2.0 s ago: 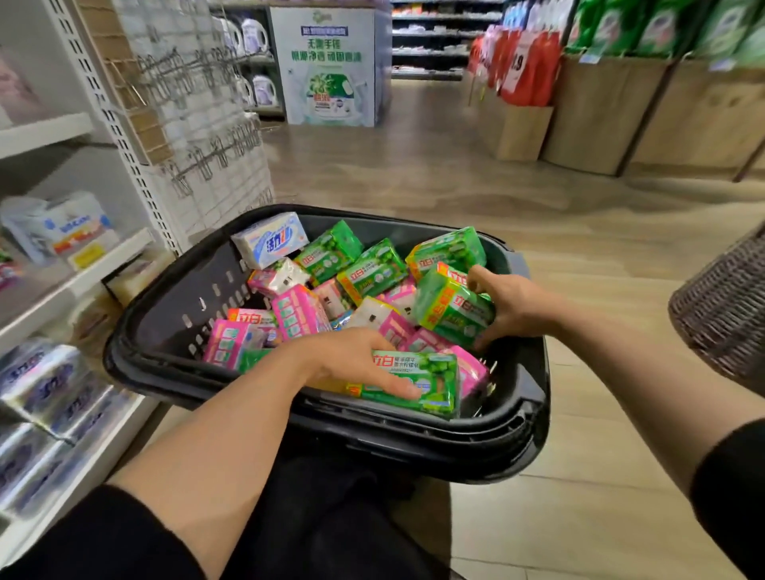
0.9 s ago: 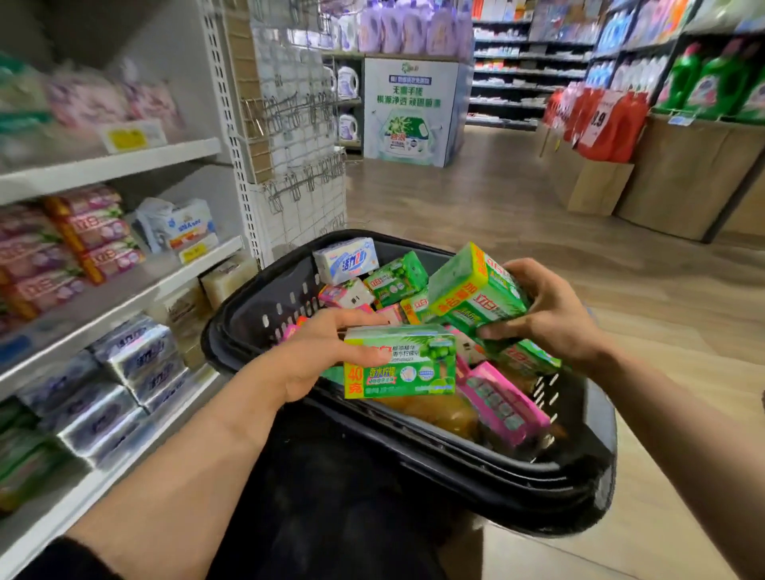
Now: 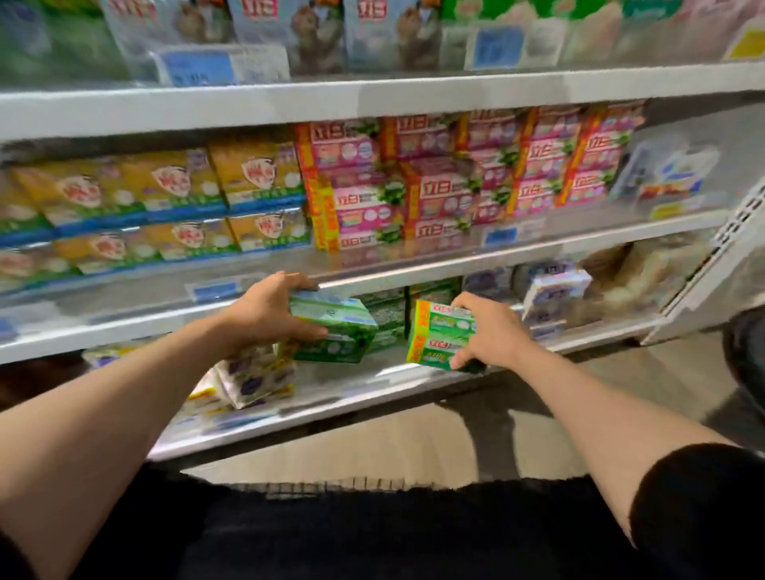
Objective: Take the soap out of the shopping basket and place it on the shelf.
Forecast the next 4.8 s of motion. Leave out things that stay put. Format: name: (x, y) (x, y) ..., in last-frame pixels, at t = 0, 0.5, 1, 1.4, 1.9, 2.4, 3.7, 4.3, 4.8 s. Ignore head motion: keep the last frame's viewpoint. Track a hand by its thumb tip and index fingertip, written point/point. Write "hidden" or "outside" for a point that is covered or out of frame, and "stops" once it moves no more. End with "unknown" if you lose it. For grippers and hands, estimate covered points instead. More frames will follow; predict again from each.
green Liby soap pack: (445, 336) (343, 351) (323, 364) (329, 362) (336, 360) (344, 357) (322, 363) stops
green Liby soap pack: (331, 326) (252, 371) (247, 385) (293, 364) (379, 348) (406, 342) (396, 352) stops
left hand: (323, 331)/(316, 285) (249, 381)/(258, 336) (235, 398)/(244, 346) (286, 376)/(281, 329) (353, 324)/(352, 351) (335, 372)/(336, 355) (540, 322)/(525, 280) outside outside
right hand: (446, 370)/(451, 318) (353, 373)/(356, 330) (337, 377)/(345, 358) (336, 320)/(339, 345) (390, 332)/(400, 331) (417, 323)/(428, 336) (547, 299)/(552, 298) outside unknown

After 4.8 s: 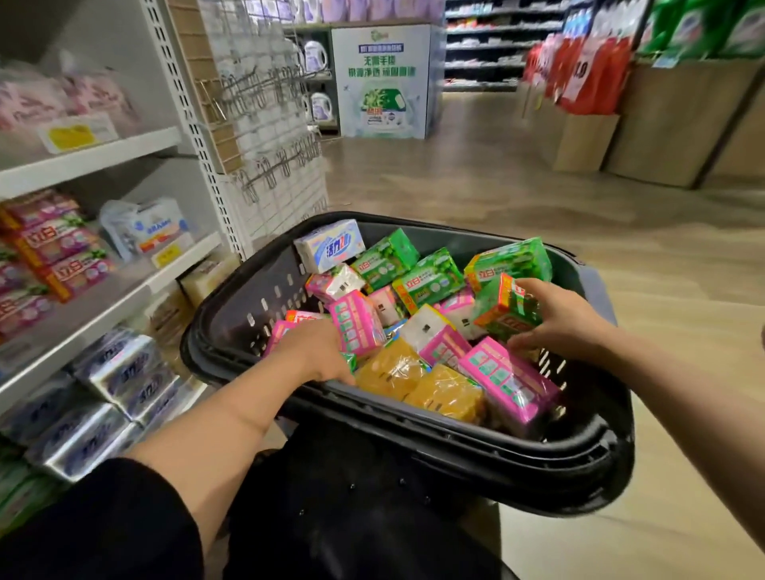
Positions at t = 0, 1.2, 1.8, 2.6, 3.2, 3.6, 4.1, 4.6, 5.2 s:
green Liby soap pack: (508, 306) (404, 240) outside outside outside (1, 534) (31, 537) (38, 524) (38, 524)
green Chaoneng soap pack with blue logo: (347, 361) (286, 307) outside outside outside outside outside outside hidden
left hand: (355, 383)/(335, 356) (298, 312)/(264, 274) outside outside outside outside outside outside unknown
right hand: (507, 346)/(512, 283) (414, 272)/(419, 217) outside outside (27, 535)/outside (5, 546)/outside (26, 543)/(1, 524) outside outside

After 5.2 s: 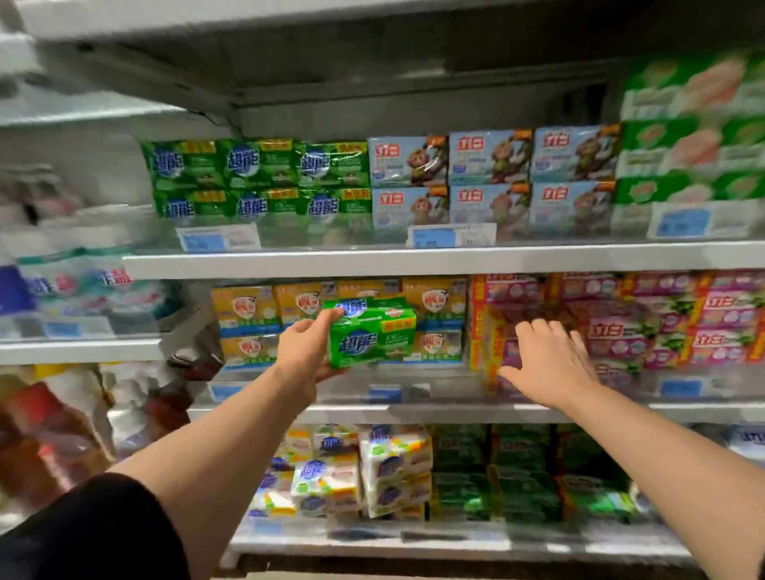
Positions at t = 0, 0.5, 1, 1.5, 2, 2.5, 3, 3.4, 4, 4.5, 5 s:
green Chaoneng soap pack with blue logo: (371, 331) (369, 206) (329, 225) (358, 214) stops
left hand: (344, 309)/(340, 320) (336, 177)/(335, 203) (312, 193)/(304, 207) outside unknown
right hand: (499, 361)/(514, 330) (470, 227)/(469, 200) (455, 247)/(470, 235) outside unknown

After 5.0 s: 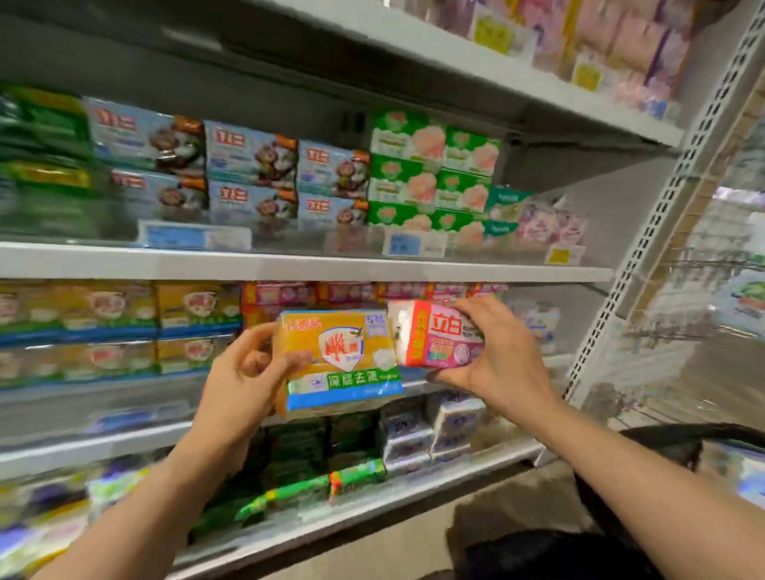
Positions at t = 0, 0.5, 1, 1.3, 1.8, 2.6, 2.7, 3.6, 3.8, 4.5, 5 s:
pink Liby soap pack: (436, 335) (387, 332) (447, 333) (426, 330) (421, 338) (419, 341) (419, 340) (415, 341) (418, 349) stops
yellow soap pack with blue stripe: (338, 360) (252, 399) (347, 387) (358, 376) (357, 380) (361, 390) (359, 390) (346, 386) (294, 377) (165, 363) (187, 352)
left hand: (308, 354)/(300, 337) (240, 380)/(222, 370) (323, 374)/(320, 371) (336, 364)/(331, 365) (335, 370)/(327, 365) (339, 409)/(335, 353) (339, 411)/(335, 353) (327, 411)/(323, 350) (268, 396)/(263, 336) (128, 354)/(135, 359) (169, 371)/(168, 319)
right hand: (429, 382)/(445, 310) (400, 361)/(404, 312) (449, 359)/(465, 323) (428, 356)/(441, 322) (416, 345)/(424, 322) (429, 343)/(423, 322) (433, 346)/(425, 326) (411, 342)/(424, 337) (402, 320)/(414, 312) (352, 327)/(367, 319) (339, 344)/(351, 331)

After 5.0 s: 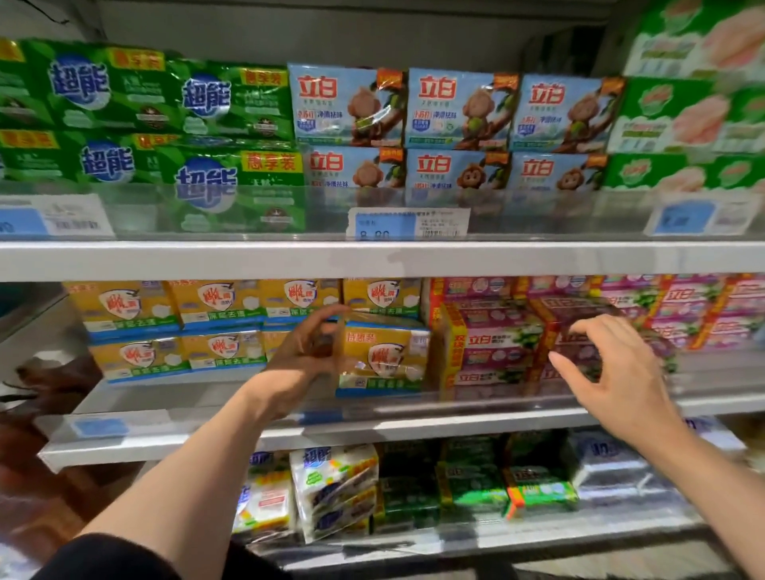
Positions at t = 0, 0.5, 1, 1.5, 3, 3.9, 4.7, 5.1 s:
yellow soap pack with blue stripe: (382, 355) (385, 362) (385, 374) stops
pink Liby soap pack: hidden hidden hidden hidden hidden outside outside (479, 455)
left hand: (362, 372)/(354, 312) (350, 392)/(356, 319) outside unknown
right hand: (554, 354)/(567, 336) (558, 376)/(567, 353) outside unknown

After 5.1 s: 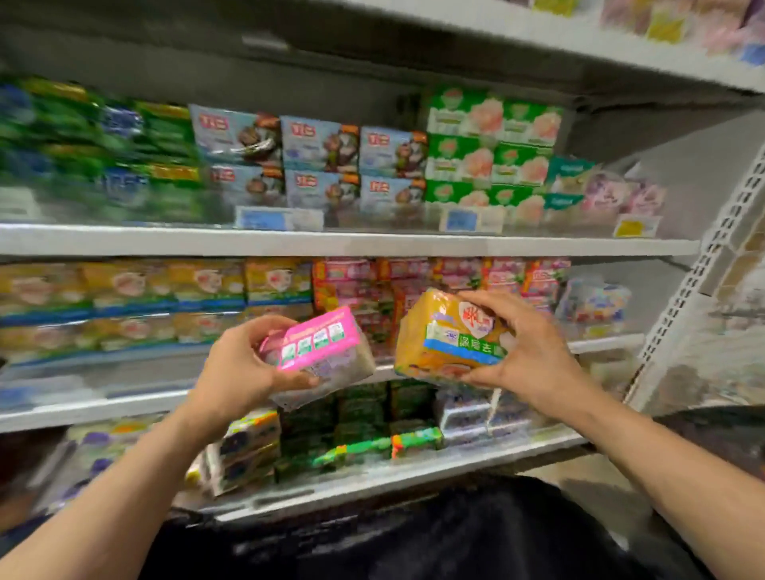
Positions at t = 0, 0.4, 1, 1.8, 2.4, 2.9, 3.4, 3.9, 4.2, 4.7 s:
yellow soap pack with blue stripe: (452, 336) (282, 324) (268, 294) (283, 292) (283, 292) (283, 292) (283, 292) (283, 292) (283, 292) hidden
pink Liby soap pack: (318, 355) (168, 368) (176, 343) (304, 350) (518, 371) (505, 301) (479, 298) (474, 299) (474, 299) hidden
left hand: (319, 391)/(306, 336) (169, 394)/(137, 351) (181, 353)/(144, 326) (290, 370)/(284, 322) (419, 398)/(417, 345) (412, 419)/(415, 361) (406, 407)/(415, 356) (422, 402)/(427, 345) (549, 366)/(552, 316) outside
right hand: (454, 384)/(455, 299) (304, 351)/(282, 293) (298, 290)/(291, 275) (306, 337)/(307, 341) (529, 401)/(530, 353) (506, 324)/(522, 287) (495, 315)/(498, 293) (499, 308)/(521, 287) (612, 325)/(617, 296) outside

